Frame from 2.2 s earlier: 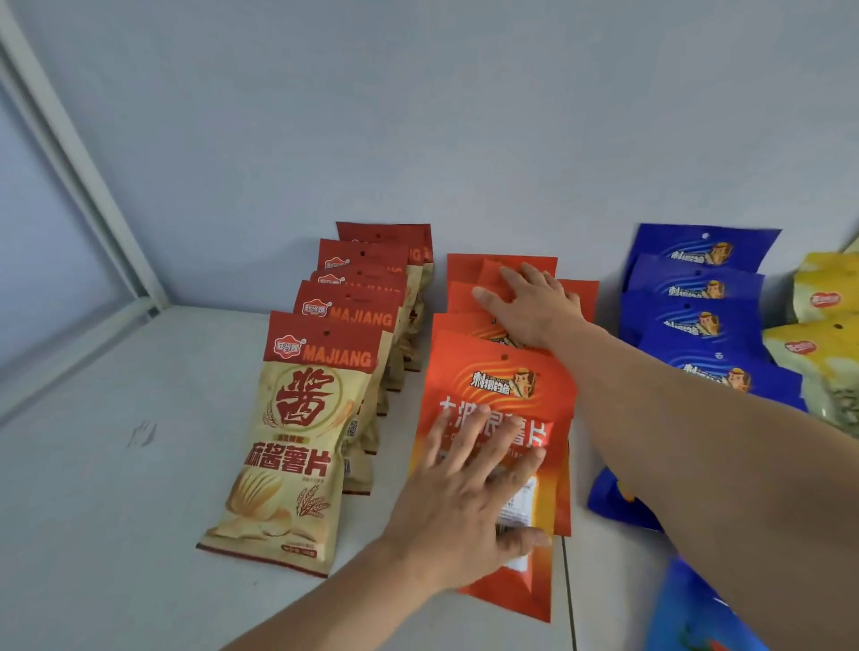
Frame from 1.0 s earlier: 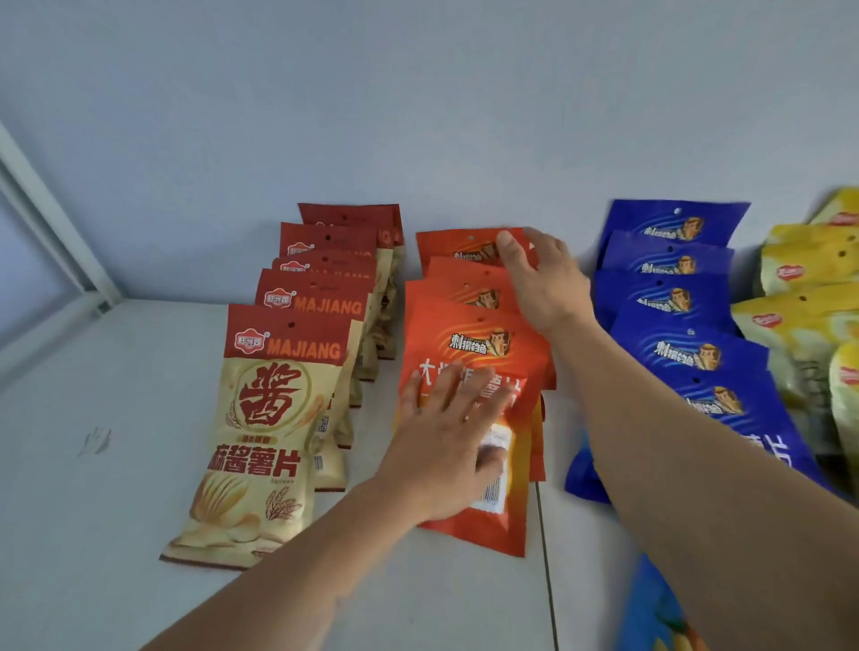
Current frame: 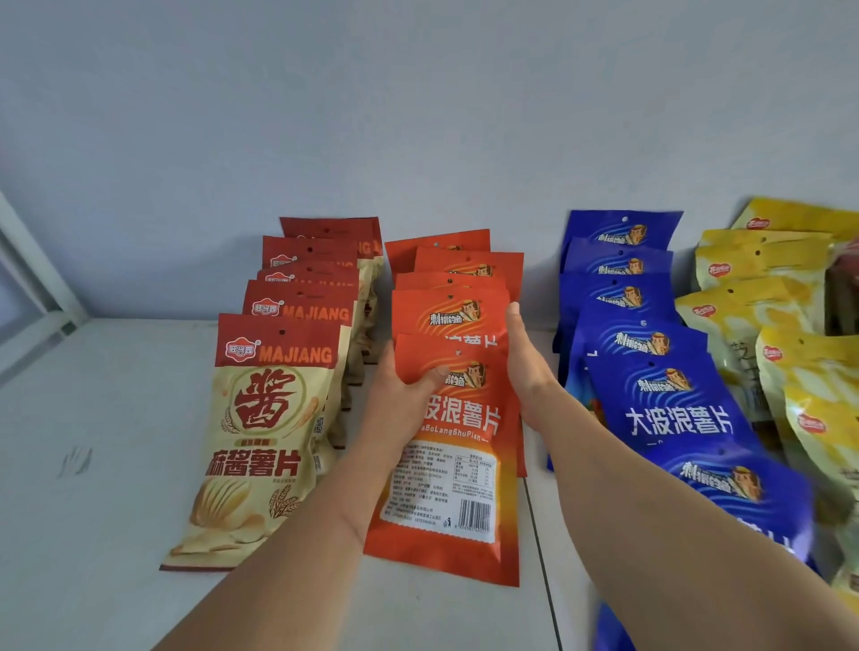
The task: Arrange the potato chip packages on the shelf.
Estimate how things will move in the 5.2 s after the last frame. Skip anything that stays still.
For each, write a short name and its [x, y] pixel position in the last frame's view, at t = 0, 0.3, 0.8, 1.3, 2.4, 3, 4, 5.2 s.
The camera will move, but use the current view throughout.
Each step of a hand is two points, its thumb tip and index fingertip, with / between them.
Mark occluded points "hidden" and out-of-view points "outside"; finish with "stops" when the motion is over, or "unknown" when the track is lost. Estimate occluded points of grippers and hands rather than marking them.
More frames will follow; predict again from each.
row of blue chip bags: [651, 389] [651, 389] [686, 455] [729, 461] [658, 428] [652, 423] [647, 382] [623, 379]
left hand: [450, 369]/[417, 341] [447, 349]/[391, 327] [623, 467]/[555, 395] [716, 568]/[643, 492] [662, 425]/[579, 400] [645, 407]/[579, 380] [738, 482]/[669, 431] [620, 343]/[575, 326]
right hand: [505, 301]/[480, 327] [516, 294]/[516, 315] [672, 390]/[673, 373] [800, 520]/[808, 495] [691, 430]/[717, 435] [709, 372]/[707, 381] [611, 278]/[617, 248] [652, 301]/[648, 308]

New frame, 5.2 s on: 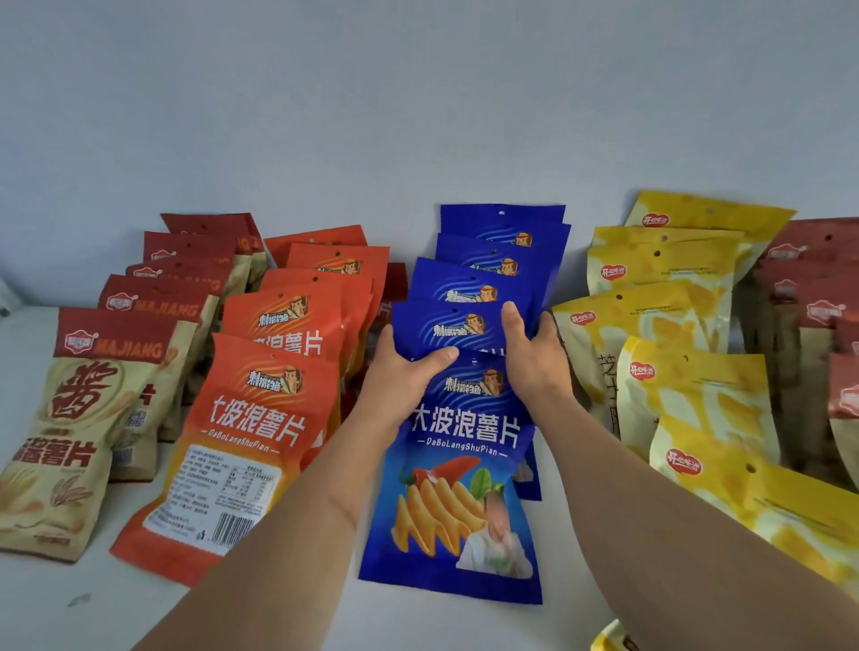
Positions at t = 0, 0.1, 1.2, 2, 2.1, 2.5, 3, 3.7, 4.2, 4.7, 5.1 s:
row of yellow snack bags: [698, 396] [698, 396] [698, 396] [698, 396] [698, 396] [698, 396] outside [853, 548] [778, 489] [766, 462] [802, 475]
left hand: [456, 351]/[424, 330] [461, 351]/[429, 324] [518, 486]/[493, 443] [466, 397]/[420, 376] [457, 397]/[424, 376] [458, 394]/[389, 361] [725, 530]/[628, 462] [722, 509]/[606, 448] [683, 437]/[609, 421] [640, 337]/[647, 359] [853, 590]/[739, 475]
right hand: [506, 306]/[525, 312] [503, 299]/[524, 304] [457, 313]/[476, 285] [492, 364]/[511, 378] [492, 365]/[507, 377] [506, 373]/[544, 364] [840, 552]/[844, 519] [769, 482]/[811, 471] [738, 421]/[744, 440] [742, 380]/[734, 376] [719, 373]/[741, 370]

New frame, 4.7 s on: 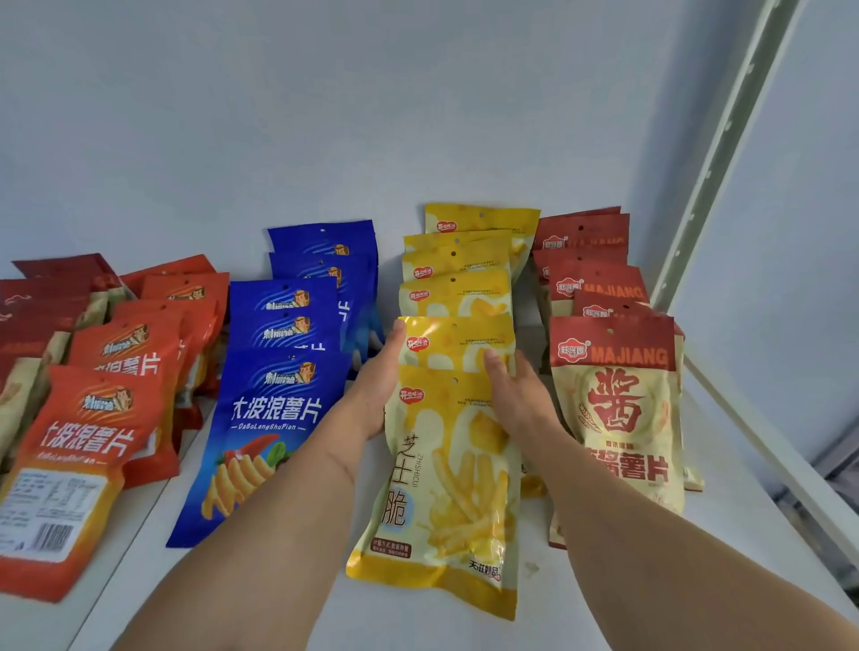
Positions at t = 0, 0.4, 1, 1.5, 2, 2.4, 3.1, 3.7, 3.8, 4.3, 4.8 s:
row of yellow snack bags: [454, 403] [457, 397] [454, 369] [458, 361] [452, 362] [455, 362] [452, 354] [451, 348] [449, 351] [462, 355] [462, 355]
left hand: [407, 322]/[418, 339] [509, 487]/[474, 421] [497, 454]/[473, 416] [459, 378]/[412, 326] [443, 321]/[435, 318] [449, 370]/[414, 327] [482, 450]/[463, 405] [482, 440]/[467, 393] [483, 439]/[465, 387] [613, 453]/[542, 411] [649, 435]/[567, 408]
right hand: [494, 347]/[513, 347] [485, 345]/[520, 341] [474, 298]/[511, 285] [470, 315]/[509, 319] [471, 315]/[496, 307] [462, 327]/[516, 311] [439, 314]/[452, 292] [456, 311]/[464, 286] [467, 316]/[476, 288] [648, 414]/[693, 382] [656, 409]/[686, 392]

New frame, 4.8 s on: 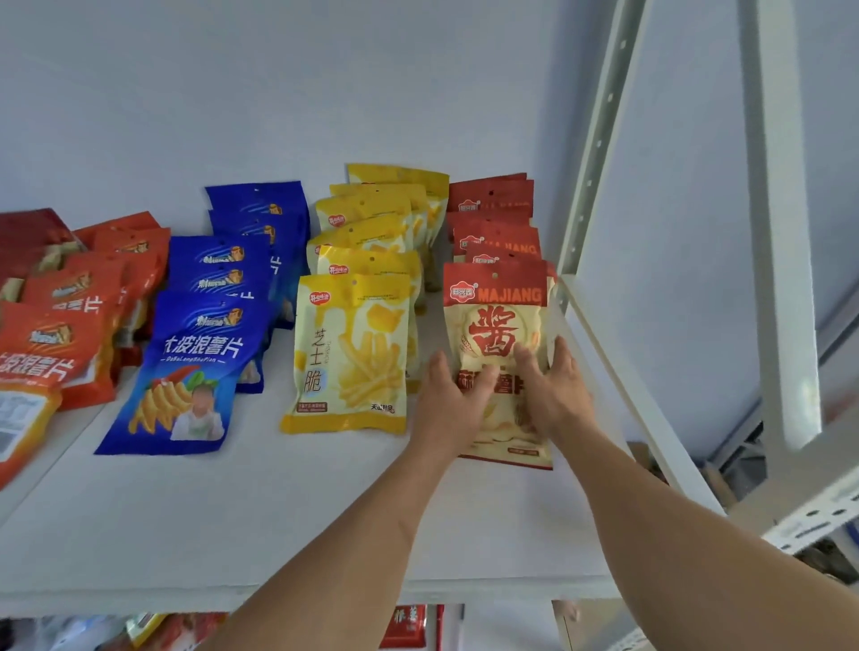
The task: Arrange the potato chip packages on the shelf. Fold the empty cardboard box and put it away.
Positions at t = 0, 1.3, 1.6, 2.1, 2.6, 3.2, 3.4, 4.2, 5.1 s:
row of red and cream Majiang chip bags: [497, 322] [495, 313] [493, 308] [492, 304] [490, 302] [501, 311] [501, 311] hidden hidden
left hand: [499, 360]/[452, 346] [533, 360]/[510, 315] [533, 397]/[517, 351] [528, 388]/[519, 341] [529, 386]/[516, 341] [454, 413]/[440, 409] [377, 495]/[361, 493] unknown
right hand: [515, 341]/[557, 334] [490, 213]/[512, 203] [469, 242]/[489, 222] [465, 246]/[485, 226] [493, 247]/[514, 228] [499, 379]/[499, 365] [442, 460]/[448, 455] outside outside

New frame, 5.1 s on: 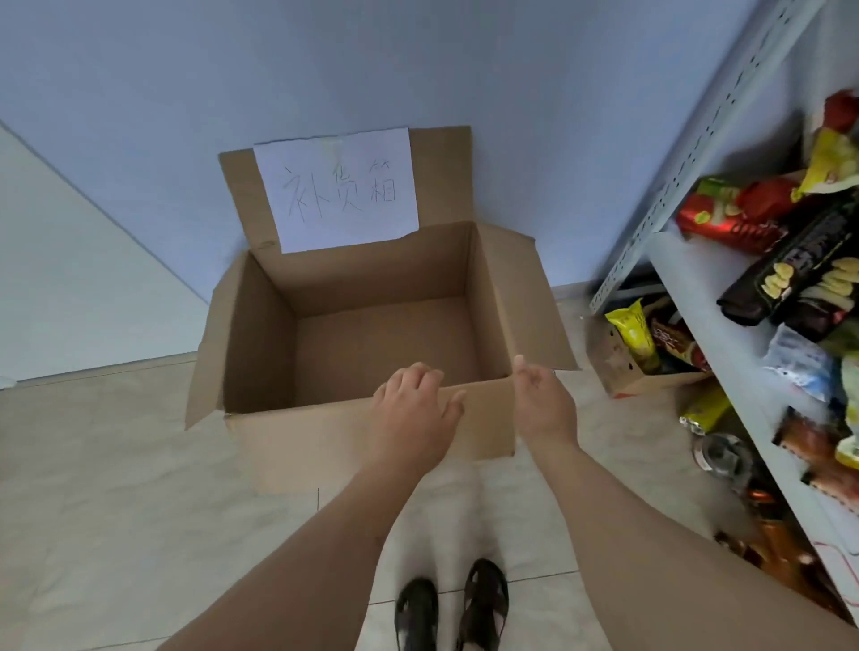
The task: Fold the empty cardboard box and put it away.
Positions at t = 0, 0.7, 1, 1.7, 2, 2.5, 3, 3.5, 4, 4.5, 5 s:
cardboard box with paper label: [376, 336] [388, 318] [382, 317] [335, 332] [309, 340] [299, 350] [286, 354] [310, 354] [310, 344] [243, 338] [282, 300]
left hand: [457, 391]/[438, 372] [488, 374]/[474, 380] [457, 378]/[442, 379] [354, 404]/[321, 400] [302, 412]/[235, 411] [247, 409]/[203, 422] [248, 424]/[206, 407] [242, 418]/[233, 409] [240, 406]/[230, 405] [181, 379]/[223, 406] [157, 349]/[199, 362]
right hand: [523, 356]/[511, 391] [543, 337]/[560, 344] [493, 344]/[529, 331] [390, 385]/[426, 366] [380, 383]/[423, 365] [353, 395]/[396, 370] [338, 403]/[379, 377] [347, 397]/[384, 378] [321, 418]/[357, 392] [213, 457]/[263, 387] [251, 335]/[280, 286]

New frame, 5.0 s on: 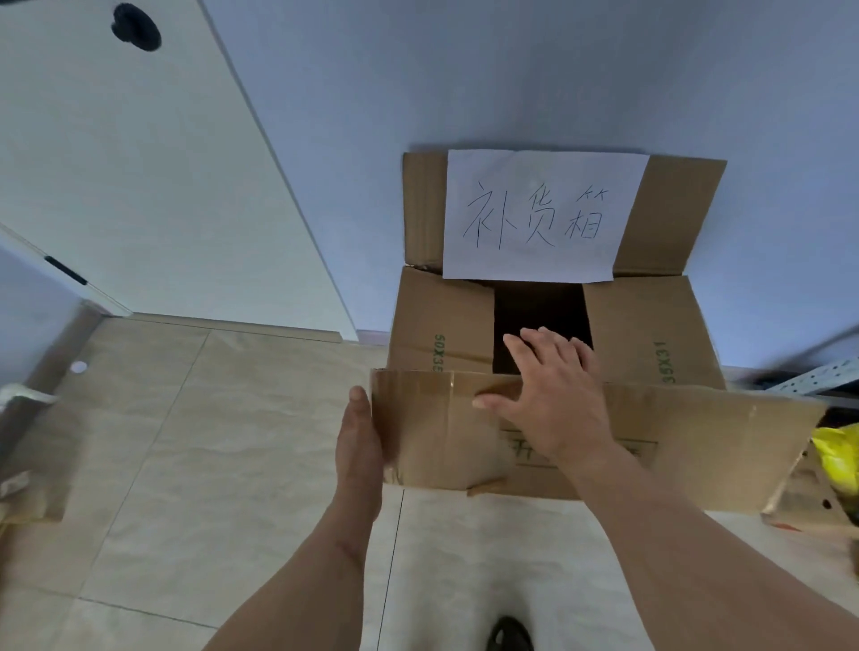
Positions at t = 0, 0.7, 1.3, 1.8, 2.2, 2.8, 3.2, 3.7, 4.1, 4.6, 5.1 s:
cardboard box with paper label: [544, 369] [548, 358] [554, 355] [563, 357] [575, 379] [562, 404] [563, 404] [563, 407] [561, 407] [550, 416] [561, 460]
left hand: [359, 381]/[374, 389] [441, 315]/[392, 309] [416, 217]/[408, 241] [390, 230]/[420, 253] [408, 262]/[429, 272] [421, 318]/[413, 307] [437, 347]/[394, 339] [440, 364]/[387, 356] [543, 436]/[492, 419] [497, 510]/[455, 594] [565, 560]/[543, 574]
right hand: [474, 394]/[507, 333] [580, 355]/[630, 332] [680, 243]/[683, 252] [746, 238]/[699, 249] [753, 264]/[728, 279] [706, 339]/[708, 330] [698, 352]/[738, 363] [691, 369]/[741, 380] [573, 337]/[593, 309] [523, 347]/[548, 287] [554, 380]/[590, 330]

